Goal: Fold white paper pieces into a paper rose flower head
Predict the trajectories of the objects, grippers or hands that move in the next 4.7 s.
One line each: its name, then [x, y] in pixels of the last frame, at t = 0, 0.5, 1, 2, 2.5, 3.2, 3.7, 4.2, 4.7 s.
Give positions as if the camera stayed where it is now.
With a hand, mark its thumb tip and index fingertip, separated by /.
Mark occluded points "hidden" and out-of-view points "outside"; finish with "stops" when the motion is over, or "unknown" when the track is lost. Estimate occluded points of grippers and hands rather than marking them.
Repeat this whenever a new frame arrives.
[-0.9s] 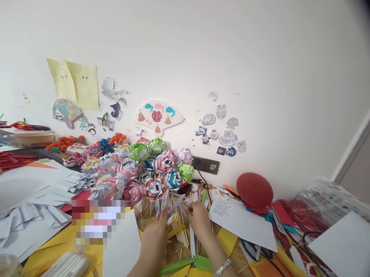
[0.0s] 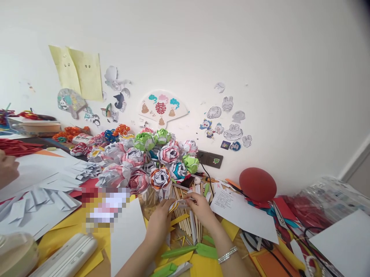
bundle of folded white and yellow paper strips: [169, 206] [165, 203] [160, 201] [161, 200] [160, 200] [164, 201] [158, 200] [162, 200] [159, 198]
folded green paper strip: [206, 251] [206, 251] [206, 251] [206, 251] [203, 261] [201, 269] stops
left hand: [165, 216]/[176, 202] [170, 201]/[171, 198] [169, 198]/[170, 196] [172, 196]/[171, 202] [171, 196]/[170, 201] [177, 199]/[176, 203] [169, 194]/[167, 195] [174, 197]/[170, 193] [166, 195]/[163, 194]
right hand: [187, 201]/[183, 200] [189, 197]/[187, 196] [191, 197]/[189, 197] [174, 210]/[168, 207] unknown

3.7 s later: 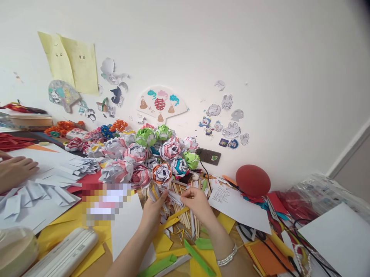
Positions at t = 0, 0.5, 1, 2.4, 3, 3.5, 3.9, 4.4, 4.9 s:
bundle of folded white and yellow paper strips: [158, 195] [162, 195] [159, 193] [203, 227] [222, 236] [217, 231] stops
left hand: [169, 189]/[167, 190] [174, 192]/[169, 188] [166, 191]/[163, 189] [219, 227]/[209, 216] [227, 225]/[222, 224] [225, 224]/[219, 221] [225, 224]/[217, 215] [224, 224]/[214, 213] [230, 227]/[213, 209]
right hand: [181, 198]/[182, 198] [179, 205]/[175, 206] [164, 233]/[163, 232] [228, 241]/[222, 231] [247, 245]/[230, 230] [236, 254]/[226, 235] [234, 254]/[227, 232] [231, 264]/[227, 233] [230, 261]/[225, 233]

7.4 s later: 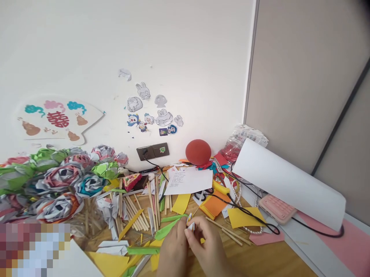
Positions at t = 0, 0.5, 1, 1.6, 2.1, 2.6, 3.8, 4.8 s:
bundle of folded white and yellow paper strips: [190, 226] [180, 224] [192, 237] [194, 242] [193, 240] [195, 236] [194, 222] [193, 226]
left hand: [187, 235]/[189, 224] [184, 216]/[185, 224] [196, 222]/[198, 223] [198, 229]/[201, 236] [196, 227]/[202, 236] [202, 229]/[203, 242] [191, 228]/[199, 227] [196, 223]/[200, 221]
right hand: [187, 229]/[187, 230] [205, 201]/[201, 193] [192, 218]/[188, 212] [190, 225]/[190, 222] [193, 218]/[193, 219] [194, 216]/[193, 216] [195, 212]/[193, 211] [195, 212]/[196, 209]

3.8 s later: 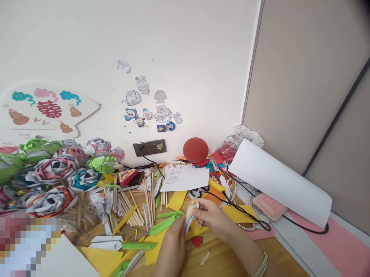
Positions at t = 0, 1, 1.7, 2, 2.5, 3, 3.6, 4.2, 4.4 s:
bundle of folded white and yellow paper strips: [190, 218] [189, 222] [186, 219] [184, 218] [185, 217] [186, 220] [181, 220] [184, 221] [186, 222]
left hand: [186, 224]/[194, 223] [192, 219]/[195, 217] [190, 216]/[190, 217] [190, 216]/[188, 219] [188, 215]/[187, 224] [192, 218]/[189, 224] [187, 215]/[186, 221] [189, 216]/[188, 220] [192, 219]/[190, 224]
right hand: [191, 209]/[189, 208] [191, 208]/[191, 205] [188, 207]/[186, 197] [187, 208]/[183, 209] [188, 208]/[184, 208] [188, 208]/[187, 201] [182, 257]/[184, 198] [190, 209]/[188, 195] [190, 205]/[187, 205]

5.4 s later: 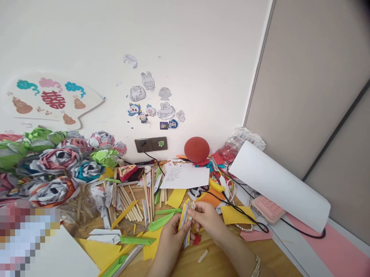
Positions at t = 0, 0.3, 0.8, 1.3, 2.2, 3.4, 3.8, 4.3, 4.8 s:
bundle of folded white and yellow paper strips: [187, 222] [188, 220] [188, 222] [192, 218] [187, 235] [200, 249] [181, 257] [160, 233] [158, 211]
left hand: [195, 218]/[192, 226] [189, 214]/[194, 224] [192, 217]/[195, 221] [195, 230]/[197, 224] [195, 221]/[197, 232] [194, 244]/[203, 252] [174, 255]/[189, 258] [156, 228]/[168, 235] [158, 204]/[163, 211]

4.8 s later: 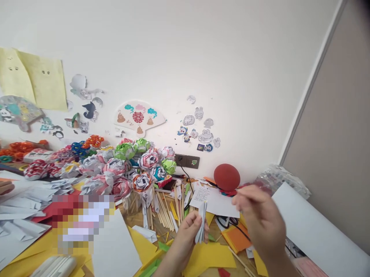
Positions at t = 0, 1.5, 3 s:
bundle of folded white and yellow paper strips: [201, 222] [225, 185] [228, 188]
left hand: [203, 215]/[204, 223] [226, 187]/[222, 187] [229, 189]/[225, 193]
right hand: [239, 197]/[236, 194] [225, 184]/[224, 186] [227, 188]/[224, 187]

